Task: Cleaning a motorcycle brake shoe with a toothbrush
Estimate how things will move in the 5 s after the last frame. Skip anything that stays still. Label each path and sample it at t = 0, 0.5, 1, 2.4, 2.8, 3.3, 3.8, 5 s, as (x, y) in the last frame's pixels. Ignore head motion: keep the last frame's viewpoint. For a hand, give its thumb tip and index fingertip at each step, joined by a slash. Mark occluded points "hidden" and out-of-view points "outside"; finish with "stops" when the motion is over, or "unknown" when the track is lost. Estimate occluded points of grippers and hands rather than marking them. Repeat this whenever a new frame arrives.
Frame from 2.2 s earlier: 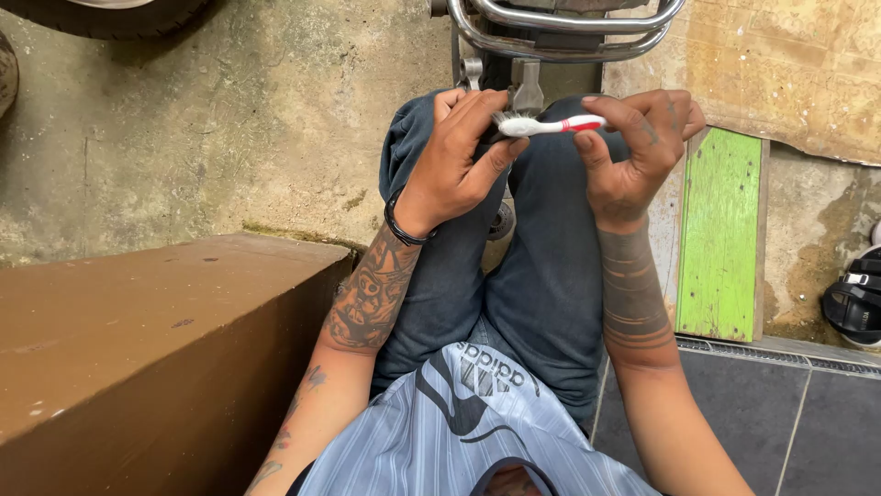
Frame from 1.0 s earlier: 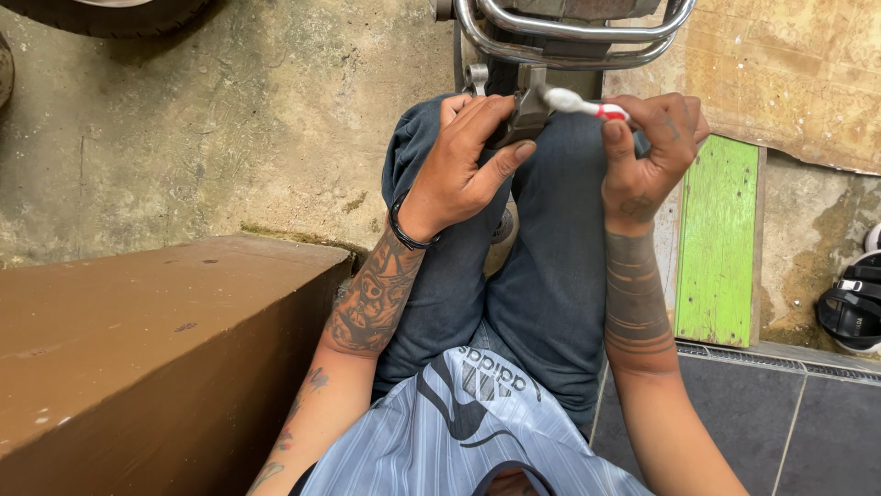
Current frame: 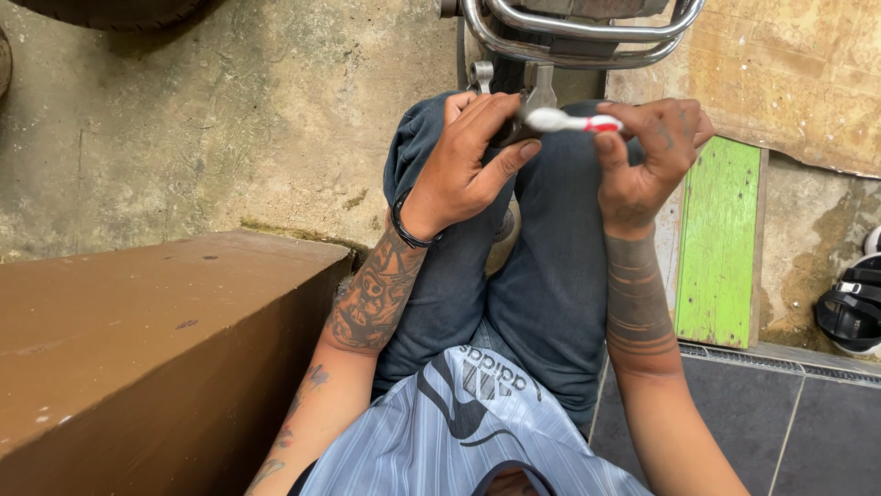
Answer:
white and red toothbrush: (586, 124) (580, 130) (581, 128) (605, 112) (586, 132) (601, 116) (604, 110) (589, 128)
right hand: (604, 136)/(599, 111) (598, 141)/(596, 111) (599, 139)/(595, 112) (617, 125)/(611, 109) (602, 143)/(598, 114) (615, 130)/(608, 110) (619, 121)/(610, 110) (602, 141)/(599, 115)

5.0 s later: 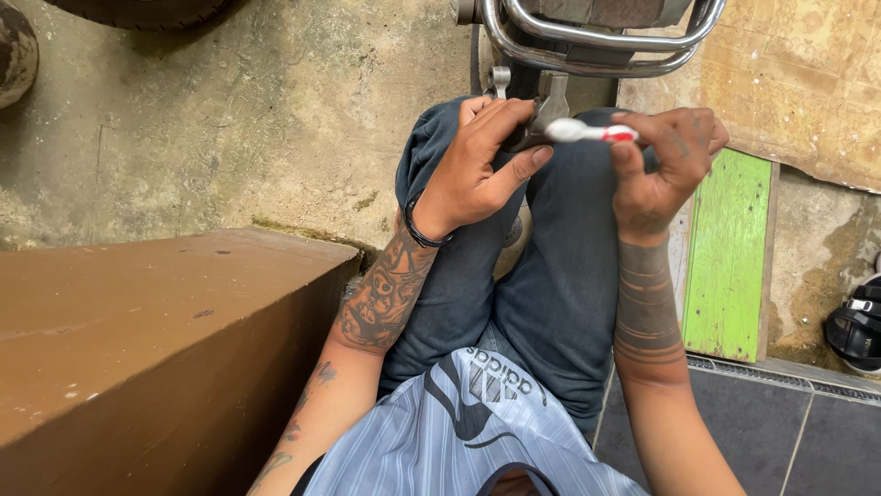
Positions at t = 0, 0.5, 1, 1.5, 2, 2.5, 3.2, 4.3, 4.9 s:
white and red toothbrush: (604, 134) (616, 119) (616, 119) (608, 125) (597, 134) (597, 136) (606, 131) (600, 134) (617, 119)
right hand: (618, 146)/(614, 122) (629, 131)/(618, 118) (628, 130)/(621, 119) (623, 135)/(611, 122) (611, 145)/(607, 120) (612, 147)/(608, 122) (620, 143)/(613, 119) (614, 146)/(609, 121) (632, 132)/(623, 117)

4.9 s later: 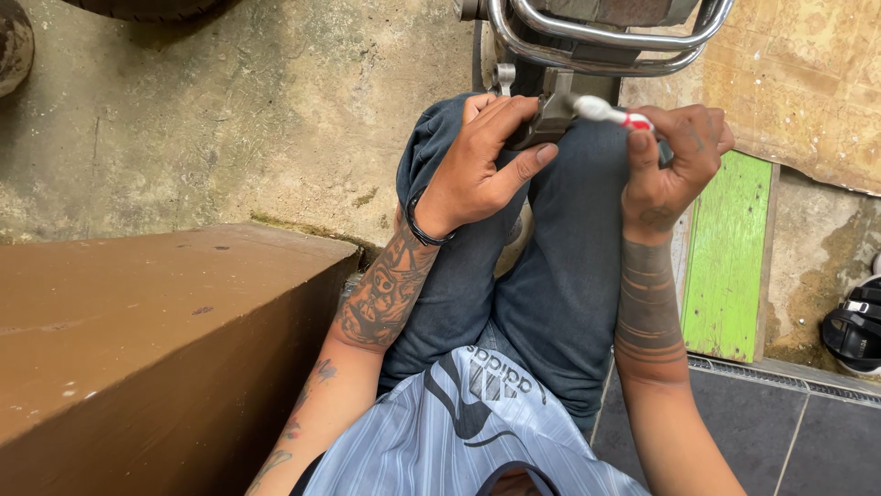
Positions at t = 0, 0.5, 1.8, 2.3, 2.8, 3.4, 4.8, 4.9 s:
white and red toothbrush: (624, 118) (613, 128) (614, 132) (605, 136) (613, 141) (610, 140) (596, 143) (613, 127)
right hand: (639, 131)/(629, 116) (628, 140)/(620, 119) (628, 139)/(622, 122) (619, 148)/(618, 120) (628, 152)/(623, 122) (623, 152)/(618, 123) (614, 155)/(611, 119) (630, 141)/(621, 118)

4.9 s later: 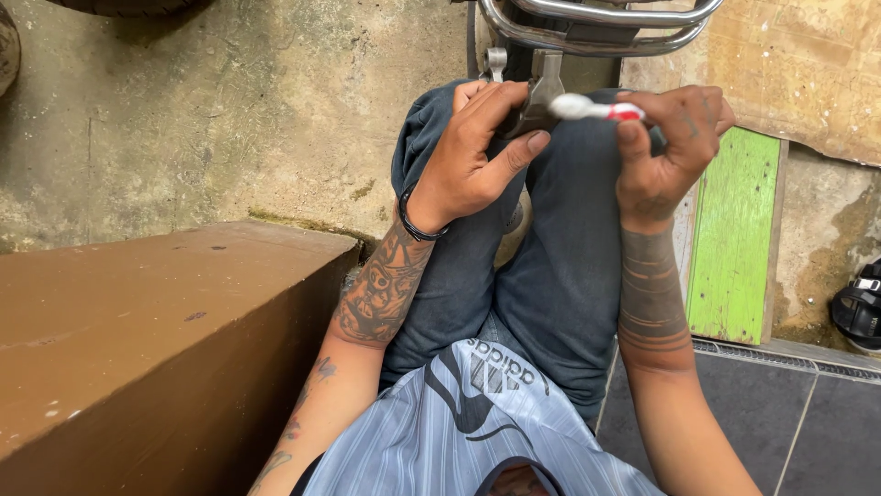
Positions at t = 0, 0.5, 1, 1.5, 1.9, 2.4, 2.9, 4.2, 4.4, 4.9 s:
white and red toothbrush: (610, 112) (611, 111) (614, 110) (614, 109) (591, 128) (596, 125) (608, 118) (621, 101) (608, 113) (601, 119)
right hand: (627, 127)/(618, 102) (626, 123)/(619, 101) (628, 123)/(623, 102) (630, 121)/(623, 103) (608, 140)/(610, 103) (614, 137)/(614, 103) (624, 131)/(621, 101) (635, 114)/(628, 98) (624, 124)/(617, 101) (618, 128)/(613, 104)

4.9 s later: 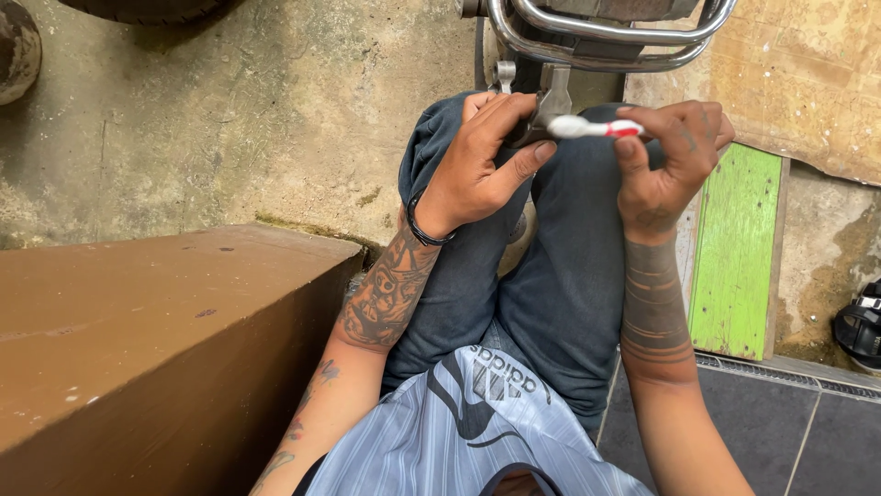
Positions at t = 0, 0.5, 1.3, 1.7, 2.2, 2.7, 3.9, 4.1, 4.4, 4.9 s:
white and red toothbrush: (607, 130) (604, 131) (604, 133) (627, 111) (628, 112) (611, 127) (625, 117) (605, 130) (616, 120) (600, 134)
right hand: (624, 138)/(619, 115) (621, 142)/(618, 115) (619, 143)/(618, 117) (639, 131)/(630, 114) (642, 126)/(632, 114) (627, 136)/(624, 116) (638, 129)/(629, 113) (620, 142)/(617, 117) (634, 135)/(625, 116) (617, 144)/(617, 118)

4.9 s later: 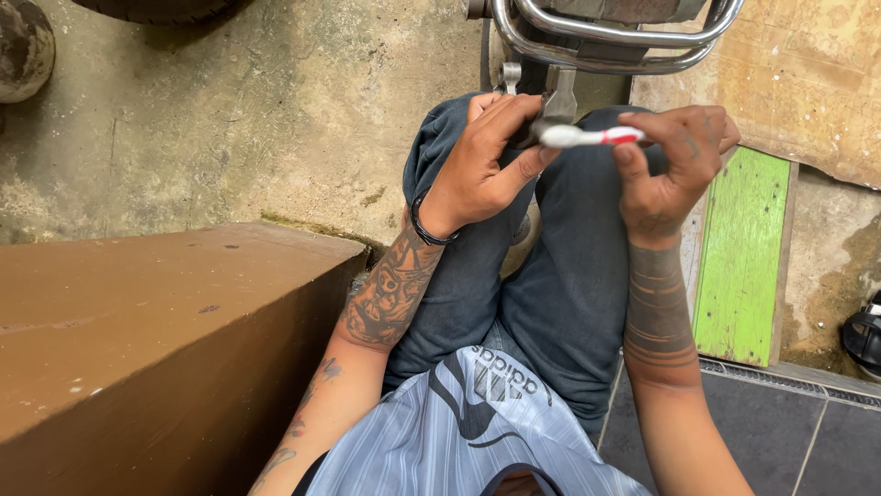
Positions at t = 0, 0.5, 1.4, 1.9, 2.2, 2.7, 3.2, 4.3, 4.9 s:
white and red toothbrush: (604, 136) (602, 140) (617, 128) (588, 159) (593, 151) (615, 138) (645, 114) (636, 108) (650, 104)
right hand: (622, 147)/(622, 120) (618, 152)/(623, 119) (634, 142)/(631, 120) (608, 165)/(610, 132) (611, 160)/(615, 124) (631, 152)/(632, 117) (656, 127)/(651, 113) (650, 123)/(648, 111) (666, 118)/(658, 111)

